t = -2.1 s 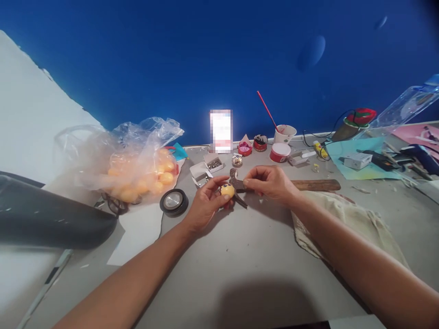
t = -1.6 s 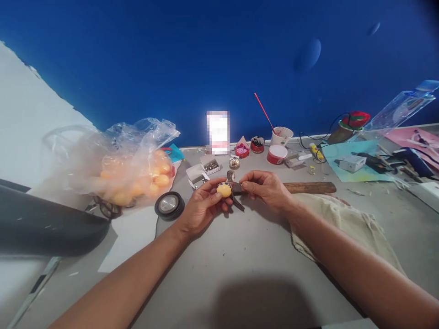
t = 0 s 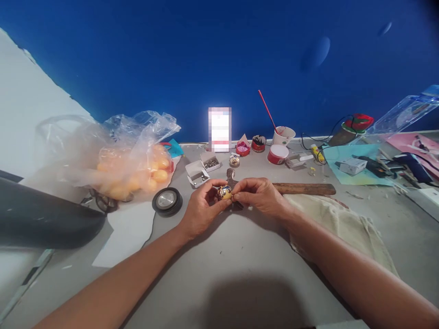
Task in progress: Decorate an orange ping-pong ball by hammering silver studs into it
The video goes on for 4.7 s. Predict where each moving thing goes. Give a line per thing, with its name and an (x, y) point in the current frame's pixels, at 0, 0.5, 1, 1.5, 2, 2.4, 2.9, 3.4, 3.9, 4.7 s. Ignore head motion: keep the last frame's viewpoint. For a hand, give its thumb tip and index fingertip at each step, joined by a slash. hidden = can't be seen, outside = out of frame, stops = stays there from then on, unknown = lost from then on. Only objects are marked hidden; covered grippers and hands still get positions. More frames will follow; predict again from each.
left hand: (234, 199)/(228, 185) (235, 203)/(230, 188) (235, 202)/(230, 189) (236, 203)/(231, 190) (235, 203)/(228, 190) (236, 203)/(229, 192) (234, 201)/(226, 193) (238, 210)/(230, 195) (235, 201)/(233, 188) (232, 198)/(235, 186)

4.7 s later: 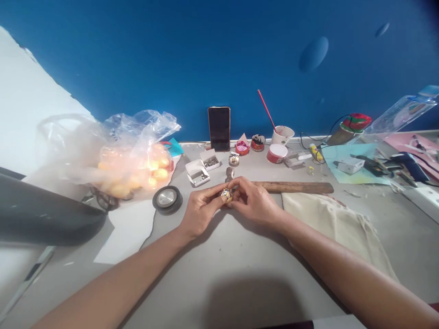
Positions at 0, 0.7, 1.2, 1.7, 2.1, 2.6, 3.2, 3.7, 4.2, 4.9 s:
orange ping-pong ball with silver studs: (226, 195) (227, 195) (226, 196) (224, 195) (222, 196) (215, 188) (217, 195) stops
claw hammer with wooden handle: (276, 187) (276, 187) (276, 187) (276, 187) (277, 187) (278, 186) (271, 187) (269, 188) (275, 182) (268, 185)
left hand: (231, 196)/(234, 185) (226, 188)/(235, 186) (231, 195)/(237, 188) (226, 189)/(232, 185) (224, 187)/(229, 188) (223, 192)/(221, 179) (225, 200)/(225, 190) (222, 198)/(224, 189) stops
right hand: (230, 202)/(230, 192) (228, 203)/(230, 192) (227, 204)/(230, 194) (233, 196)/(233, 191) (242, 190)/(240, 186) (244, 184)/(243, 181) (236, 189)/(246, 185) (237, 190)/(245, 186) (240, 186)/(248, 183) (238, 188)/(245, 183)

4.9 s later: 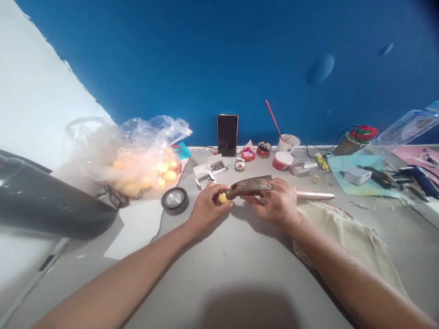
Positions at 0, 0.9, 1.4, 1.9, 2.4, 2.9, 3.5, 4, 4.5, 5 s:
orange ping-pong ball with silver studs: (224, 197) (224, 197) (227, 203) (230, 206) (231, 206) (231, 206) (230, 203) (229, 198) (228, 193) (230, 192)
claw hammer with wooden handle: (274, 190) (277, 190) (290, 186) (281, 190) stops
left hand: (230, 201)/(232, 190) (232, 203)/(232, 194) (232, 209)/(235, 200) (234, 213)/(236, 203) (236, 213)/(237, 204) (237, 212)/(238, 204) (236, 211)/(237, 200) (235, 205)/(236, 193) (234, 198)/(232, 187) (235, 198)/(230, 184)
right hand: (245, 192)/(251, 187) (246, 191)/(251, 187) (255, 188)/(252, 184) (248, 180)/(246, 182) (206, 173)/(207, 175) (209, 179)/(207, 179) (215, 173)/(212, 175) (254, 182)/(256, 182) (240, 187)/(245, 190) (238, 195)/(237, 196)

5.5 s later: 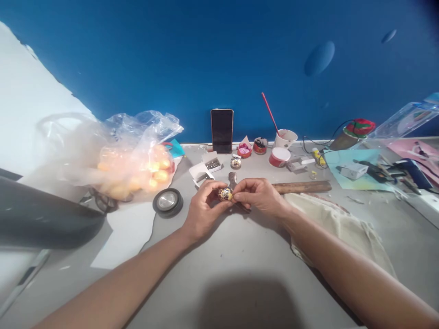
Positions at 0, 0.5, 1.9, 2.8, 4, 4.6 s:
orange ping-pong ball with silver studs: (225, 194) (225, 194) (227, 200) (227, 196) (213, 193) (209, 194)
left hand: (232, 201)/(227, 188) (234, 202)/(226, 190) (236, 208)/(231, 195) (234, 201)/(233, 188) (219, 192)/(222, 192) (221, 195)/(215, 196)
right hand: (233, 198)/(234, 198) (231, 197)/(234, 198) (235, 201)/(236, 204) (230, 207)/(228, 192) (248, 192)/(241, 188) (243, 193)/(242, 185)

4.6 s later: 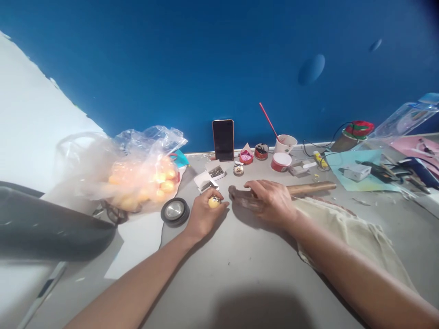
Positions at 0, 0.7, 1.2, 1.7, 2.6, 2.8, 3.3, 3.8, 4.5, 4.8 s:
orange ping-pong ball with silver studs: (214, 202) (218, 209) (218, 209) (220, 209) (222, 209) (222, 209) (222, 209) (221, 208) (225, 197) (225, 200)
claw hammer with wooden handle: (279, 193) (268, 202) (270, 200) (272, 199) (273, 199) (273, 201) (274, 198) (281, 192) (275, 194) (275, 194)
left hand: (226, 203)/(220, 203) (228, 211)/(224, 214) (231, 210)/(228, 211) (233, 212)/(232, 210) (234, 213)/(234, 210) (235, 214)/(236, 210) (235, 213)/(235, 210) (237, 211)/(230, 211) (232, 200)/(232, 189) (232, 202)/(234, 196)
right hand: (247, 199)/(246, 192) (241, 205)/(244, 202) (239, 206)/(242, 195) (240, 206)/(242, 195) (241, 204)/(244, 196) (241, 204)/(244, 197) (242, 204)/(244, 195) (245, 195)/(247, 187) (247, 200)/(246, 196) (248, 193)/(247, 194)

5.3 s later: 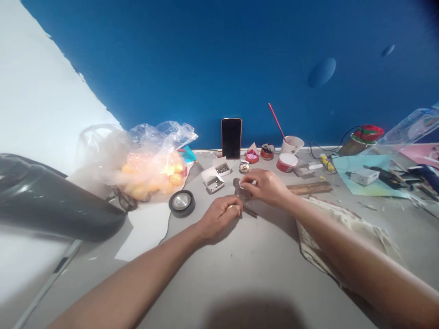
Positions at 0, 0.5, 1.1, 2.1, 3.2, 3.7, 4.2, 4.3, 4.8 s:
orange ping-pong ball with silver studs: (233, 208) hidden hidden hidden hidden (225, 194) (231, 194) stops
left hand: (240, 207)/(241, 217) (241, 205)/(241, 219) (244, 207)/(241, 219) (244, 208)/(242, 220) (245, 209)/(242, 220) (227, 183)/(233, 189) (241, 200)/(238, 189) (241, 199)/(238, 187) (239, 196)/(240, 184)
right hand: (243, 183)/(242, 188) (229, 157)/(228, 161) (227, 165)/(225, 163) (222, 169)/(225, 165) (222, 160)/(227, 162) (227, 156)/(234, 161) (241, 184)/(248, 194) (240, 187)/(243, 192) (237, 194)/(239, 194)

